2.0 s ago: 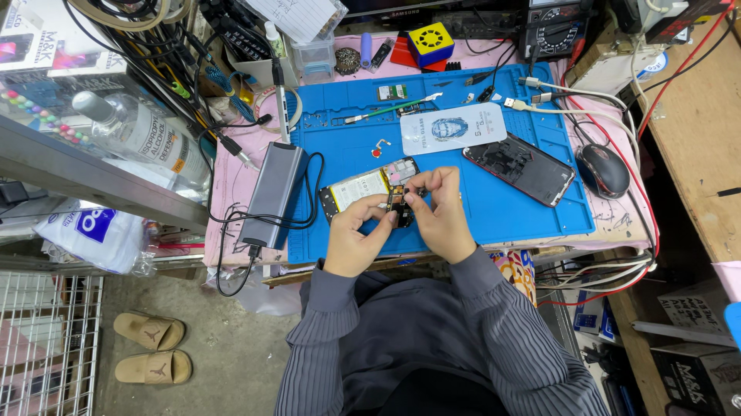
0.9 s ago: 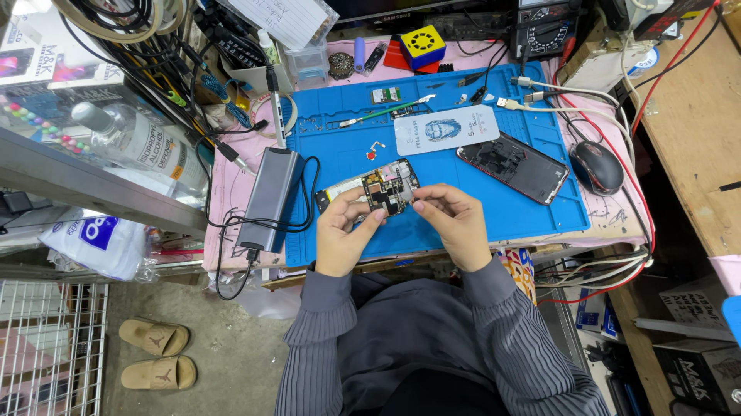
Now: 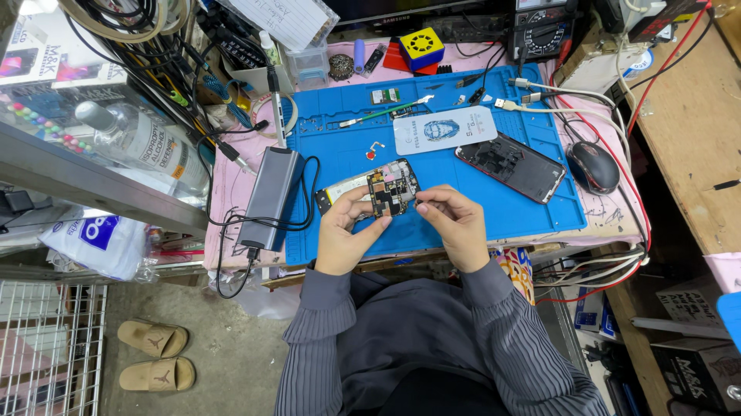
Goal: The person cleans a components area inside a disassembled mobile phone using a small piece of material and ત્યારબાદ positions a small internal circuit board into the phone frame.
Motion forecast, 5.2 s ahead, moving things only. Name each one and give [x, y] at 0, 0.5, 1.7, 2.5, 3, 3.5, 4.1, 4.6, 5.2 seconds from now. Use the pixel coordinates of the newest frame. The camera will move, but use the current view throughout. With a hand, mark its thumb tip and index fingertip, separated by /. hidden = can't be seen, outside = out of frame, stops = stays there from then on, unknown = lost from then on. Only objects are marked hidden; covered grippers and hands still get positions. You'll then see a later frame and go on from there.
tiny phone component with gold flex connector: [416, 201] [411, 204] [412, 193] [410, 192] [410, 191] [412, 190] [443, 186] [445, 193] [447, 193]
left hand: [388, 222]/[374, 187] [386, 220]/[374, 187] [386, 219]/[384, 200] [386, 220]/[385, 200] [387, 221]/[386, 200] [390, 220]/[387, 202] [374, 210]/[371, 195] stops
right hand: [421, 208]/[420, 197] [418, 211]/[416, 199] [421, 199]/[417, 189] [418, 199]/[415, 189] [417, 195]/[415, 187] [419, 196]/[414, 185] [448, 190]/[445, 177] [449, 195]/[448, 184] [457, 203]/[453, 188]

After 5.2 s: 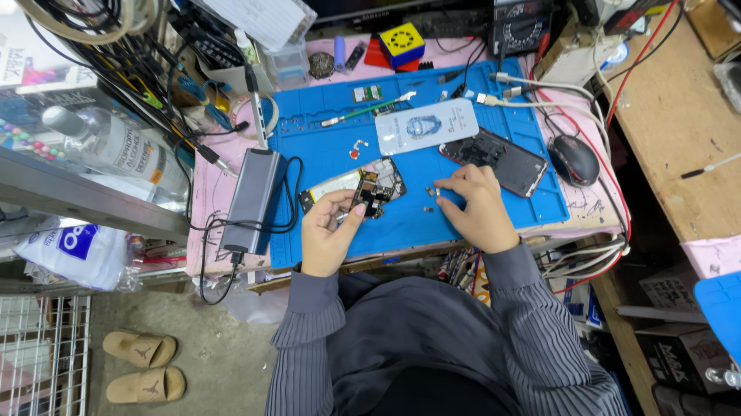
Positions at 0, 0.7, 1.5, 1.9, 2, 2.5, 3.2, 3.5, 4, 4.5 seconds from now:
small black phone circuit board: [370, 195] [370, 196] [381, 206] stops
tiny phone component with gold flex connector: [432, 192] [415, 201] [388, 193] [399, 189] [397, 189] [392, 188] [388, 188] stops
left hand: [362, 211]/[358, 195] [361, 212]/[357, 196] [371, 219]/[369, 204] [372, 221]/[369, 205] [372, 221]/[370, 205] [371, 219]/[369, 204] stops
right hand: [442, 202]/[438, 187] [424, 214]/[422, 202] [400, 199]/[393, 192] [404, 195]/[404, 181] [401, 196]/[401, 182] [399, 190]/[394, 189] [396, 191]/[392, 192] stops

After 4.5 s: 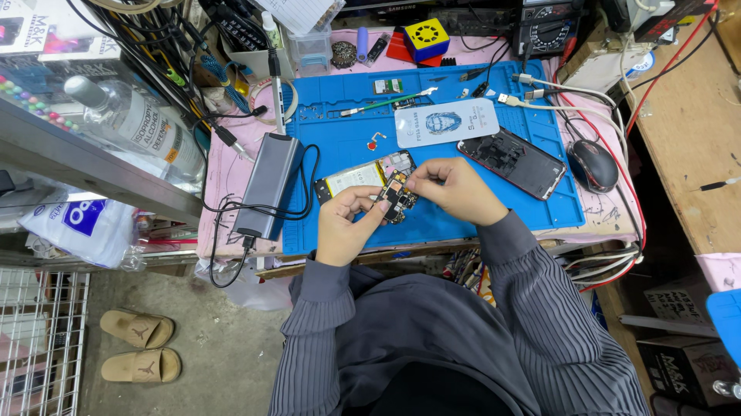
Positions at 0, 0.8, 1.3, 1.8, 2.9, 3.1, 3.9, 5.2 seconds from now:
tiny phone component with gold flex connector: [403, 181] [403, 183] [403, 183] [402, 182] [401, 181] [400, 182] [403, 183] [423, 185]
right hand: [410, 186]/[410, 189] [410, 186]/[407, 187] [411, 186]/[408, 188] [409, 184]/[410, 187] [405, 188]/[404, 185] [406, 188]/[405, 185] [409, 188]/[406, 183] [432, 190]/[427, 180]

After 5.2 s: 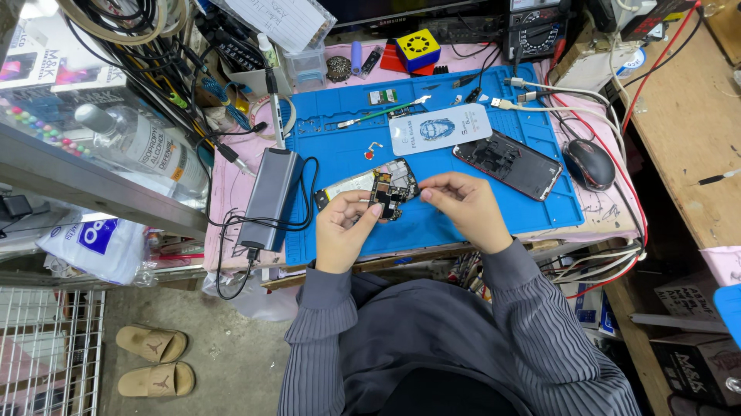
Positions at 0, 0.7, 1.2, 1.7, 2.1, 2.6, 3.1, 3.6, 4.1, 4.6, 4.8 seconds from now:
small black phone circuit board: [386, 198] [389, 200] [390, 202] [389, 203] [390, 203] [388, 205] [389, 206] [388, 213] stops
tiny phone component with gold flex connector: [418, 190] [397, 193] [393, 190] [389, 190] [389, 190] [388, 190] [394, 187] [383, 193] stops
right hand: [427, 194]/[422, 185] [405, 200]/[400, 192] [405, 195]/[400, 190] [400, 198]/[397, 190] [402, 198]/[398, 193] [398, 200]/[396, 193] [396, 199]/[416, 159] [402, 199]/[403, 182] [395, 201]/[394, 195] [397, 202]/[393, 202] [397, 204]/[392, 202]

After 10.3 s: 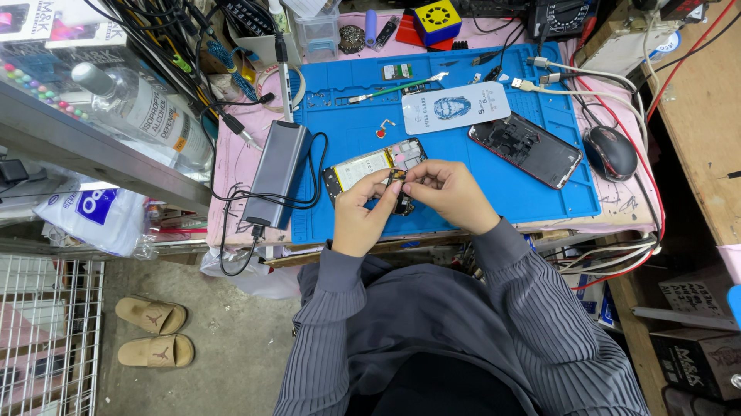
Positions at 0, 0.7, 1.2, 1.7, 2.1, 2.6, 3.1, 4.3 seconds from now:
small black phone circuit board: [399, 193] [399, 193] [399, 194] [400, 195] [400, 195] [402, 196] [400, 193] [391, 180]
tiny phone component with gold flex connector: [398, 174] [398, 174] [399, 175] [398, 176] [399, 176] [402, 178] [399, 174] [401, 160]
right hand: [407, 188]/[406, 184] [407, 189]/[405, 186] [405, 189]/[407, 188] [408, 190]/[405, 189] [407, 192]/[404, 187] [408, 193]/[409, 191] [411, 190]/[403, 182] [428, 175]/[422, 168]

